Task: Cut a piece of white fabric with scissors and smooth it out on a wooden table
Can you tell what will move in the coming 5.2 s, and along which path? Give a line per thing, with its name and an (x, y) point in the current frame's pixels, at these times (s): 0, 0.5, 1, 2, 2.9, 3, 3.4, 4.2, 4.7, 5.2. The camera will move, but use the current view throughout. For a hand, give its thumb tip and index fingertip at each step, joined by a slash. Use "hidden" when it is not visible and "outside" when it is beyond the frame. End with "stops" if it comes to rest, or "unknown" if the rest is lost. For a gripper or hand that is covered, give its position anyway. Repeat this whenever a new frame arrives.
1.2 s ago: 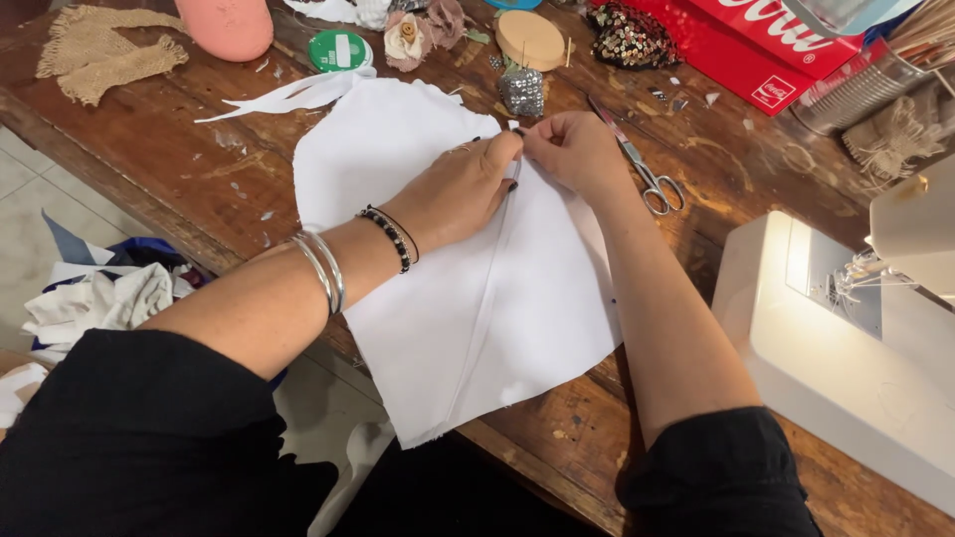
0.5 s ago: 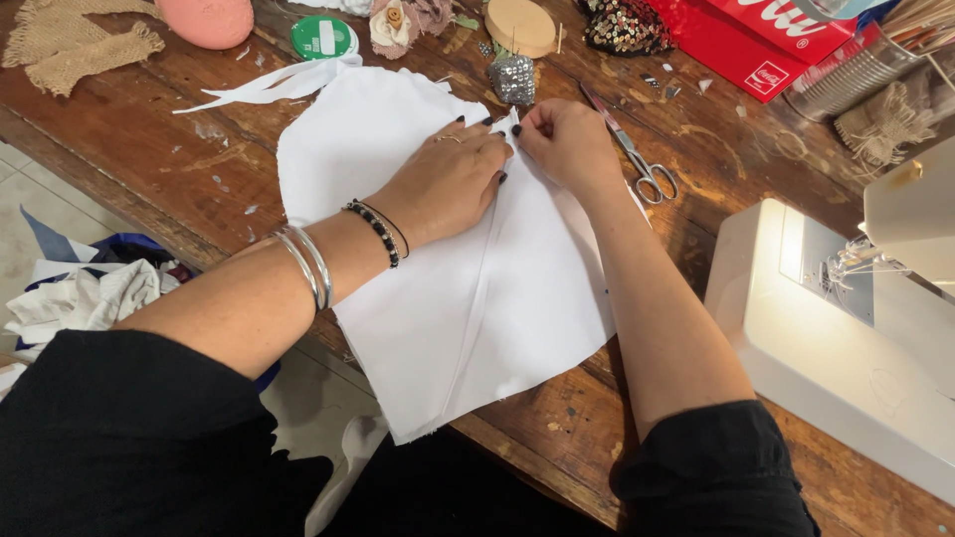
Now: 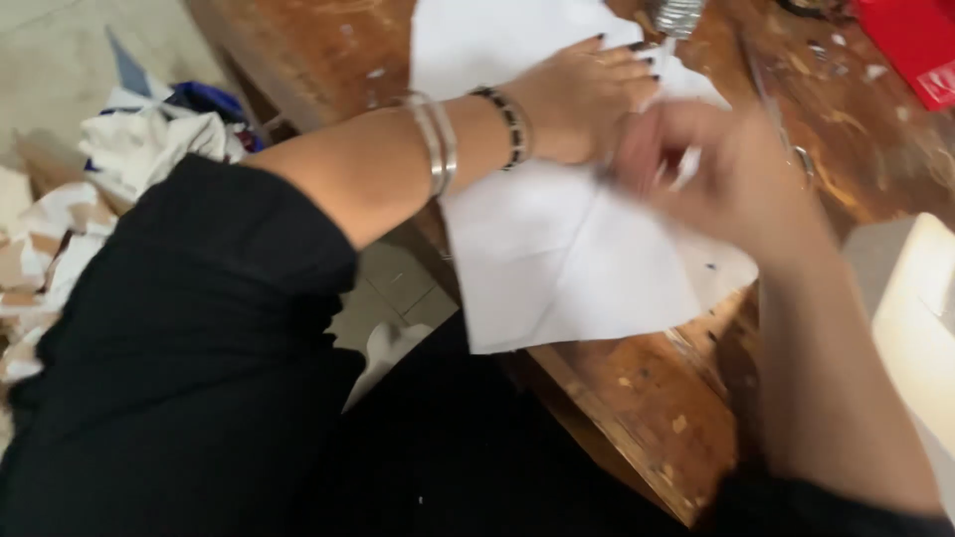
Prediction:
white fabric piece: (567, 167) (566, 166) (592, 128) (576, 119) (576, 130) (577, 130) (586, 131) (593, 131) stops
left hand: (639, 127)/(648, 98) (638, 117)/(656, 73) (654, 76)/(670, 44) (491, 124)/(489, 58) (543, 216)/(553, 140) (540, 219)/(562, 156) (519, 312)/(545, 285) (553, 221)/(529, 249) (558, 256)/(567, 260) (548, 288)/(554, 276)
right hand: (610, 183)/(633, 186) (493, 369)/(481, 314) (545, 296)/(523, 277) (573, 315)/(545, 291) (598, 276)/(563, 263) (596, 294)/(597, 283) (630, 297)/(604, 271) (634, 280)/(626, 248) (729, 228)/(687, 221) (760, 243)/(710, 216)

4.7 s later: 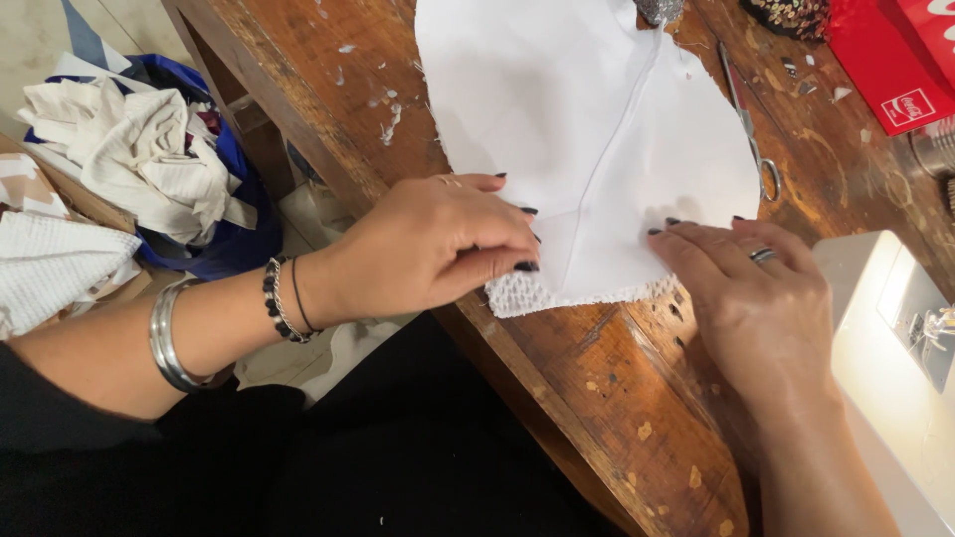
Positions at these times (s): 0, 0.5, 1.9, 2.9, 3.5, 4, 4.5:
left hand: (529, 262)/(539, 267) (518, 295)/(525, 283) (496, 289)/(502, 297) (441, 272)/(445, 241) (485, 365)/(515, 289) (492, 381)/(511, 319) (464, 169)/(476, 113)
right hand: (705, 242)/(664, 233) (733, 259)/(686, 228) (568, 260)/(566, 271) (585, 297)/(550, 282) (570, 304)/(548, 287) (556, 296)/(532, 248) (512, 375)/(495, 244)

